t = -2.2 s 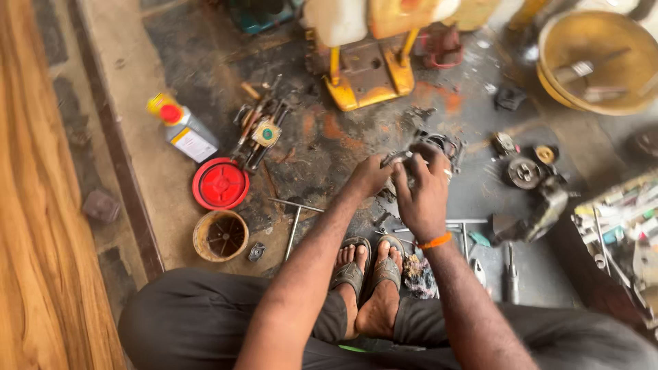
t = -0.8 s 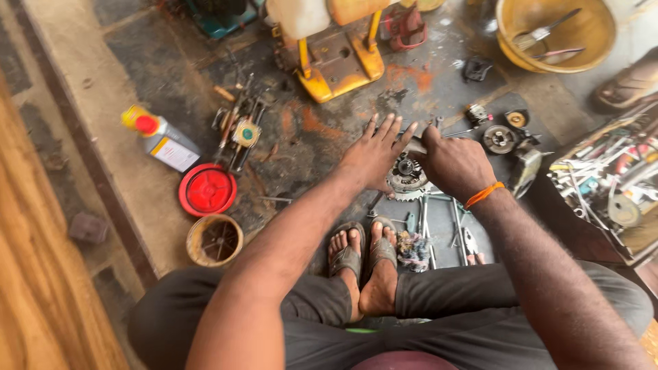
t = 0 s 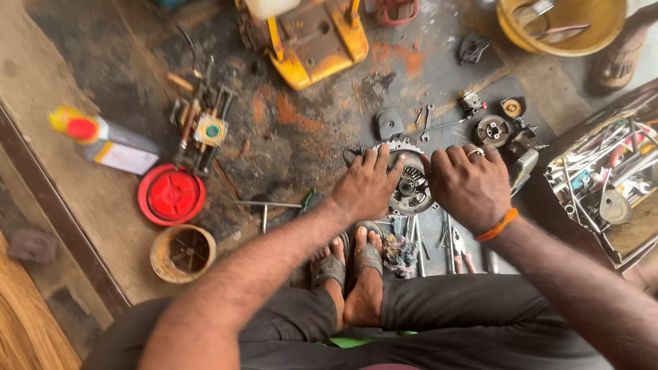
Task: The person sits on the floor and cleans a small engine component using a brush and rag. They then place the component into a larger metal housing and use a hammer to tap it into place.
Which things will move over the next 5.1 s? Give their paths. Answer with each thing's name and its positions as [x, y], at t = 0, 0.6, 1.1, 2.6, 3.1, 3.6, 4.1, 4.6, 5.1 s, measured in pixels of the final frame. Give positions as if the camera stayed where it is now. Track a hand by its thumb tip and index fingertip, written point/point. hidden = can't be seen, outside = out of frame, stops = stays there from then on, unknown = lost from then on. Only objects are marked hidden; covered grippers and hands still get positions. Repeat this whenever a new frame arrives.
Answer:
round metal engine housing: [407, 181] [403, 179] [409, 183] [402, 160] [397, 158] stops
teal T-handle wrench: [428, 171] [445, 181] [433, 192] [447, 168] [443, 171] [447, 174] [446, 178] [437, 166] [437, 171]
left hand: [378, 187]/[398, 154] [374, 193]/[414, 153] [413, 201]/[416, 163] [435, 186]/[422, 166] [423, 186]/[419, 171] [417, 188]/[421, 173] [420, 194]/[420, 167] [418, 183]/[412, 171] [412, 183]/[413, 172]
right hand: [422, 160]/[445, 170] [410, 201]/[424, 172] [454, 199]/[439, 180] [437, 185]/[447, 170] [431, 187]/[439, 175] [438, 186]/[440, 170] [430, 186]/[431, 174] [426, 180]/[435, 172] [427, 185]/[435, 164]

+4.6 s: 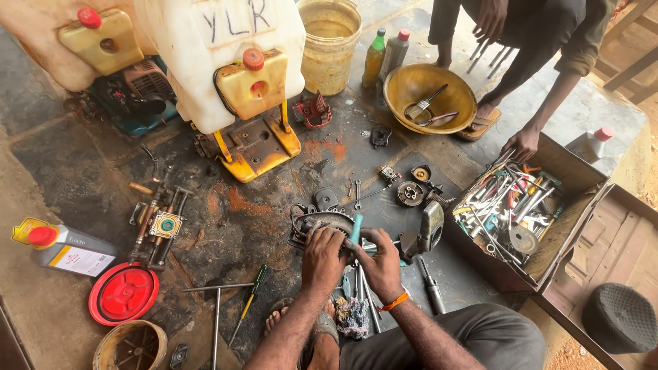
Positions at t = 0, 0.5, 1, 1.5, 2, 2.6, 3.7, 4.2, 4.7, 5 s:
round metal engine housing: [327, 229] [325, 228] [334, 237] [334, 240] [332, 232] [331, 232] [340, 237] stops
teal T-handle wrench: [356, 230] [354, 234] [363, 236] [356, 232] [360, 222] [359, 227] [363, 232] [382, 211] [371, 206] [374, 207]
left hand: [350, 249]/[343, 239] [344, 249]/[345, 239] [353, 258]/[345, 227] [348, 250]/[345, 228] [334, 234]/[327, 221] [328, 230]/[296, 205] [325, 233]/[308, 202] stops
right hand: [348, 244]/[356, 236] [347, 248]/[352, 229] [353, 246]/[350, 234] [350, 249]/[356, 235] [351, 246]/[352, 229] [349, 238]/[350, 230] [348, 245]/[349, 235] [362, 229]/[358, 219] [351, 218]/[351, 214] [352, 221]/[351, 215]

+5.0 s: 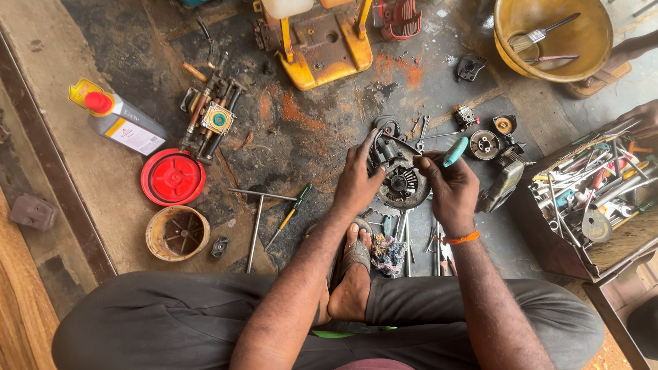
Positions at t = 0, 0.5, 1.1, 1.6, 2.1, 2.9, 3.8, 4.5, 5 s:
teal T-handle wrench: [454, 152] [413, 166] [413, 177] [426, 160] [431, 160] hidden hidden hidden hidden
left hand: [384, 171]/[372, 129] [384, 170]/[374, 130] [384, 172]/[372, 131] [386, 166]/[372, 125] [390, 171]/[356, 146] [391, 175]/[358, 147] [372, 209]/[368, 178] [381, 201]/[389, 159] [398, 208]/[396, 179]
right hand: [423, 163]/[423, 156] [395, 177]/[401, 172] [390, 194]/[392, 167] [413, 157]/[421, 141] [425, 164]/[420, 149] [408, 177]/[413, 148] [397, 180]/[412, 158] [379, 166]/[405, 161] [374, 207]/[398, 177]

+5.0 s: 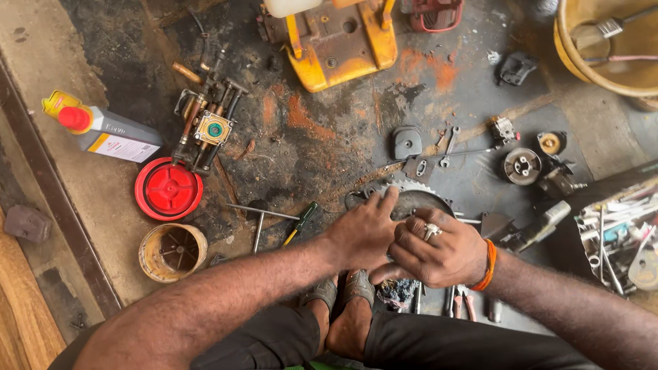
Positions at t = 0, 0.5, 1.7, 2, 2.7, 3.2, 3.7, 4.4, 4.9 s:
round metal engine housing: [409, 209] [414, 211] [419, 209] [416, 211] [423, 223] [423, 221] [423, 225] [420, 234] [419, 230]
teal T-handle wrench: hidden hidden [462, 223] [455, 225] [430, 264] [418, 262] [427, 268] [445, 253] [435, 255]
left hand: [407, 258]/[409, 223] [415, 243]/[411, 179] [414, 257]/[412, 204] [413, 260]/[410, 203] [389, 264]/[422, 219] [400, 268]/[414, 213] [416, 272]/[413, 230] [398, 268]/[406, 190] [417, 247]/[419, 224]
right hand: [376, 277]/[408, 243] [405, 244]/[433, 229] [443, 217]/[452, 216] [438, 231]/[446, 223] [425, 287]/[438, 256] [443, 295]/[436, 265] [428, 287]/[429, 260] [455, 272]/[450, 240] [440, 277]/[430, 255]

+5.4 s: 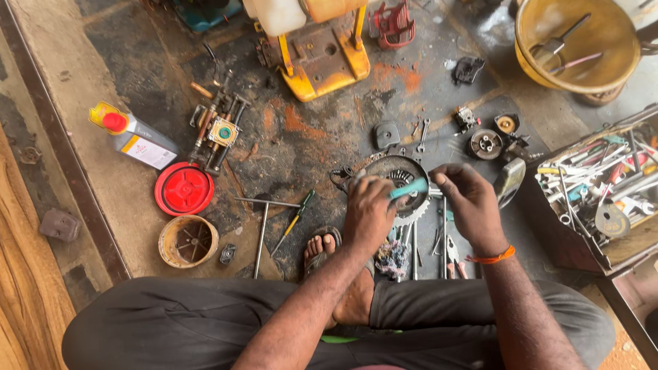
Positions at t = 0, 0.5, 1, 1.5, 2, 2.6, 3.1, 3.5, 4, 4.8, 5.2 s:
teal T-handle wrench: [408, 189] [411, 190] [405, 191] [388, 196] [388, 200] [408, 192] [402, 186] [403, 195] [401, 195] [398, 190] [397, 195]
left hand: [400, 205]/[397, 192] [398, 204]/[397, 188] [407, 198]/[392, 189] [395, 205]/[393, 196] [387, 208]/[397, 197] [397, 205]/[391, 180] [399, 199]/[384, 190] [391, 208]/[387, 195] [394, 208]/[393, 197] [401, 198]/[394, 186] [386, 210]/[387, 201]

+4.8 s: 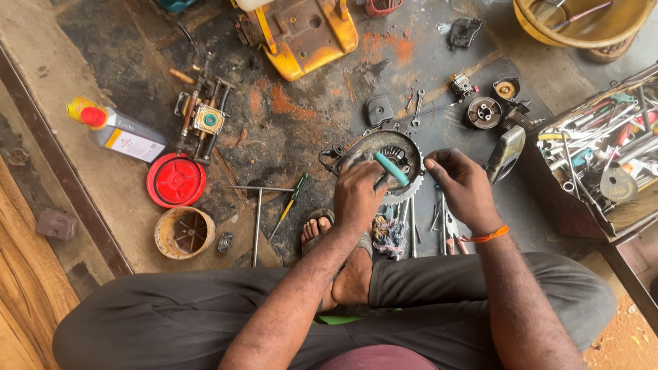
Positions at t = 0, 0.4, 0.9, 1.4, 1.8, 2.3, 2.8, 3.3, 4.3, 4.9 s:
teal T-handle wrench: [391, 170] [389, 175] [386, 186] [390, 185] [397, 174] [404, 174] [387, 187] [380, 188] [386, 180] [368, 154]
left hand: [394, 178]/[387, 166] [379, 191]/[380, 182] [389, 194]/[394, 183] [385, 193]/[393, 172] [390, 185]/[382, 172] [391, 190]/[386, 176] [394, 194]/[397, 168] [383, 197]/[386, 171] [400, 190]/[382, 169] [380, 171]/[377, 161]

